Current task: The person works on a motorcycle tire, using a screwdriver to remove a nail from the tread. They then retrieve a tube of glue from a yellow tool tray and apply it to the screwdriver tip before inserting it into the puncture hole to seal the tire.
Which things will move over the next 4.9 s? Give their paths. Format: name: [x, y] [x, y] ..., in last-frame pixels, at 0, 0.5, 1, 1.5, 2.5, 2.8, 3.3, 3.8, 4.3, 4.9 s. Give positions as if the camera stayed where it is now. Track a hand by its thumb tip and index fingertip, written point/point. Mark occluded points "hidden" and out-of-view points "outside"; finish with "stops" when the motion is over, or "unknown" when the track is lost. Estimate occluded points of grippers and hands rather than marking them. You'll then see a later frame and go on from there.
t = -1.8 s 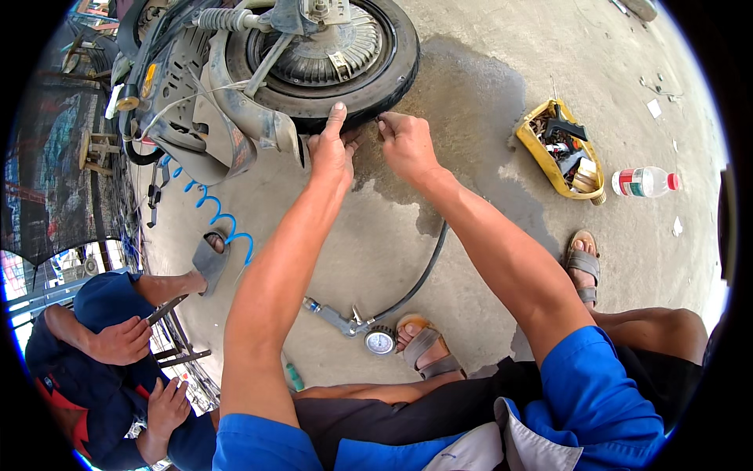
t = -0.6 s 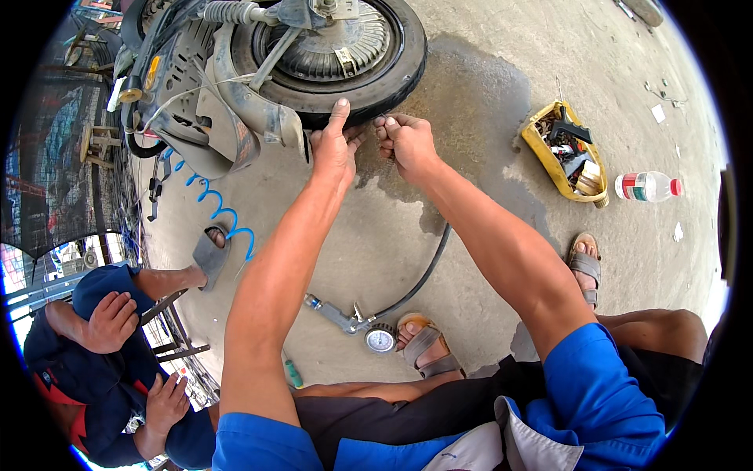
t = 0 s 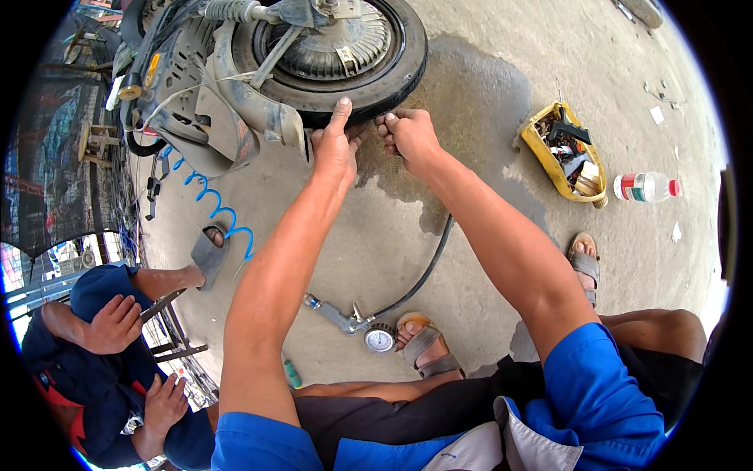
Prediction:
tire plug insertion tool with black handle: [565, 127] [565, 127] [565, 127] [565, 127] [565, 127] [565, 127] [556, 120] [536, 129] [456, 172] [465, 176]
long rusty nail: [395, 146] [387, 140] [429, 158] hidden hidden hidden hidden hidden hidden hidden
left hand: [345, 101]/[346, 102] [345, 99]/[350, 103] [347, 110]/[338, 125] [485, 183]/[482, 184] [515, 210]/[512, 211] [498, 206]/[495, 209] [494, 192]/[484, 192] [491, 100]/[489, 129] [470, 147]/[463, 164] [480, 154]/[474, 168]
right hand: [386, 117]/[379, 126] [383, 115]/[374, 126] [430, 136]/[421, 144] [473, 81]/[467, 96] [562, 45]/[566, 53] [591, 121]/[586, 106] [569, 121]/[568, 115] [549, 119]/[543, 113] [581, 146]/[574, 142] [580, 161]/[574, 153]

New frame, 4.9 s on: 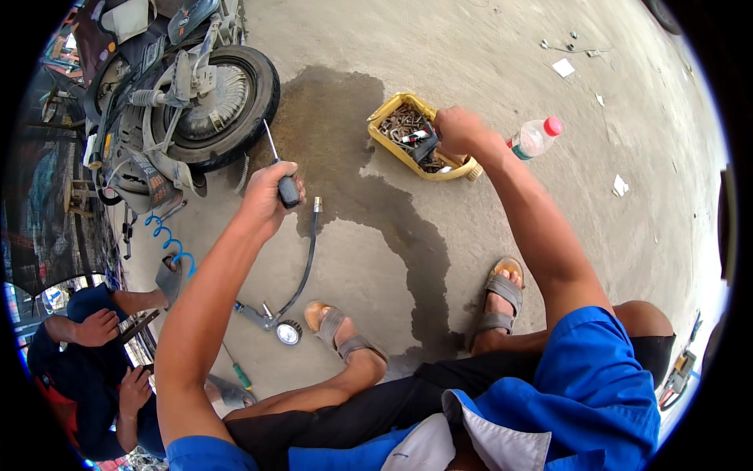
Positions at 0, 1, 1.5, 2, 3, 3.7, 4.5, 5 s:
tire plug insertion tool with black handle: [285, 184] [334, 137] [328, 135] [326, 136] [322, 136] [324, 138] [326, 139] [322, 134]
yellow packet of tire plug strips: [452, 155] [373, 123] [357, 131] [343, 123] [339, 125] [350, 136] [352, 139] [347, 133]
brown tire plug strip: hidden hidden hidden hidden [351, 125] [360, 136] [362, 141] [359, 134]
left hand: [293, 164]/[292, 176] [355, 121]/[360, 129] [353, 123]/[351, 127] [348, 121]/[346, 127] [341, 120]/[335, 127] [350, 127]/[344, 133] [351, 130]/[348, 138] [349, 123]/[340, 131]
right hand: [448, 140]/[443, 134] [380, 107]/[384, 114] [369, 111]/[382, 113] [357, 110]/[357, 114] [356, 113]/[363, 112] [353, 109]/[362, 131] [365, 117]/[366, 130] [366, 111]/[362, 123]

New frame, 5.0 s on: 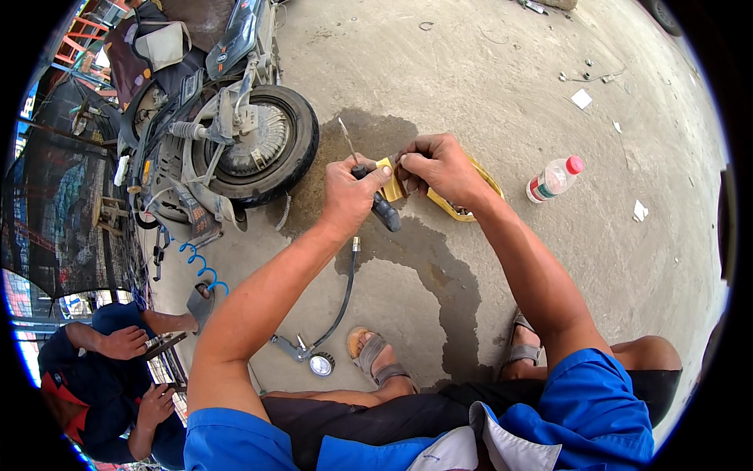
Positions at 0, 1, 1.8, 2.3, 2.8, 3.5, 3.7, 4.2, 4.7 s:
tire plug insertion tool with black handle: [366, 180] [428, 198] [430, 194] [398, 184] [370, 177] [375, 176] [377, 176] [382, 178] [387, 184]
yellow packet of tire plug strips: [389, 180] [451, 197] [445, 196] [416, 159] [409, 177] stops
brown tire plug strip: [400, 180] [467, 111] [451, 135] [426, 137] [398, 147] [394, 157] [395, 156] [402, 139] [401, 140]
left hand: [390, 170]/[382, 177] [447, 183]/[439, 192] [449, 179]/[444, 192] [412, 166]/[410, 176] [386, 155]/[384, 162] [391, 156]/[390, 159] [394, 157]/[392, 163] [400, 166]/[394, 170] [406, 180]/[397, 187]
right hand: [406, 159]/[402, 170] [484, 94]/[480, 107] [454, 117]/[452, 125] [427, 125]/[415, 125] [401, 144]/[399, 140] [404, 157]/[400, 160] [403, 157]/[400, 161] [404, 140]/[405, 146] [399, 136]/[405, 150]

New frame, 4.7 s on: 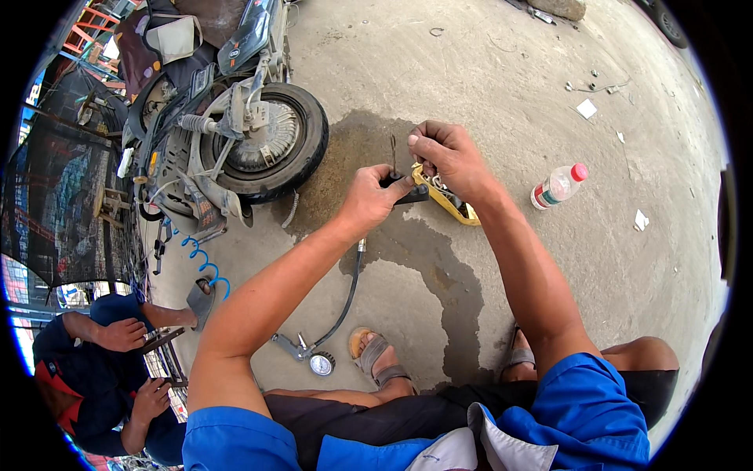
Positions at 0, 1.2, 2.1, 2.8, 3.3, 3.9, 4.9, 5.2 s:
tire plug insertion tool with black handle: [397, 185] [386, 191] stops
brown tire plug strip: [413, 141] [398, 140] [396, 140] [396, 141] [396, 144] [397, 147] [395, 155] [393, 160]
left hand: [416, 182]/[405, 189] [413, 177]/[403, 188] [412, 184]/[399, 195] [413, 186]/[400, 199] [414, 189]/[404, 203] [421, 196]/[403, 212] [413, 192]/[395, 213] [403, 187]/[394, 203]
right hand: [411, 138]/[416, 151] [406, 140]/[399, 136] [402, 143]/[396, 141] [402, 145]/[398, 144] [401, 149]/[398, 146] [403, 151]/[399, 150] [405, 159]/[401, 151] [399, 164]/[396, 157]

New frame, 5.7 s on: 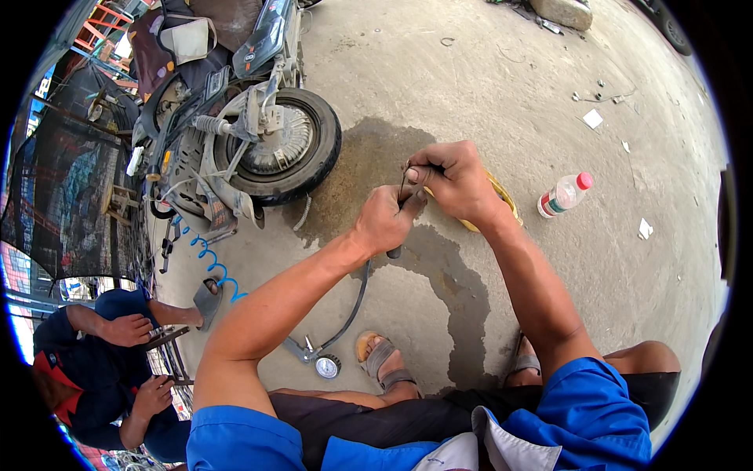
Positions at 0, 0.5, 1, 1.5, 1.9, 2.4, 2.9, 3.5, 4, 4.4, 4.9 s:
brown tire plug strip: [408, 168] [407, 169] [403, 156] [402, 156] [403, 156] [400, 157] [402, 160] [402, 166] [403, 159] [397, 166] [389, 160]
left hand: [423, 197]/[409, 218] [423, 199]/[413, 219] [423, 183]/[410, 210] [424, 181]/[412, 209] [423, 180]/[412, 208] [422, 179]/[414, 205] [423, 188]/[412, 214] [419, 197]/[408, 222] stops
right hand: [412, 173]/[413, 166] [408, 173]/[408, 171] [408, 155]/[400, 157] [410, 159]/[402, 154] [406, 159]/[401, 154] [406, 159]/[400, 152] [406, 162]/[405, 164] [406, 171]/[408, 167] [405, 166]/[406, 168] [401, 166]/[405, 167] [397, 160]/[389, 157]

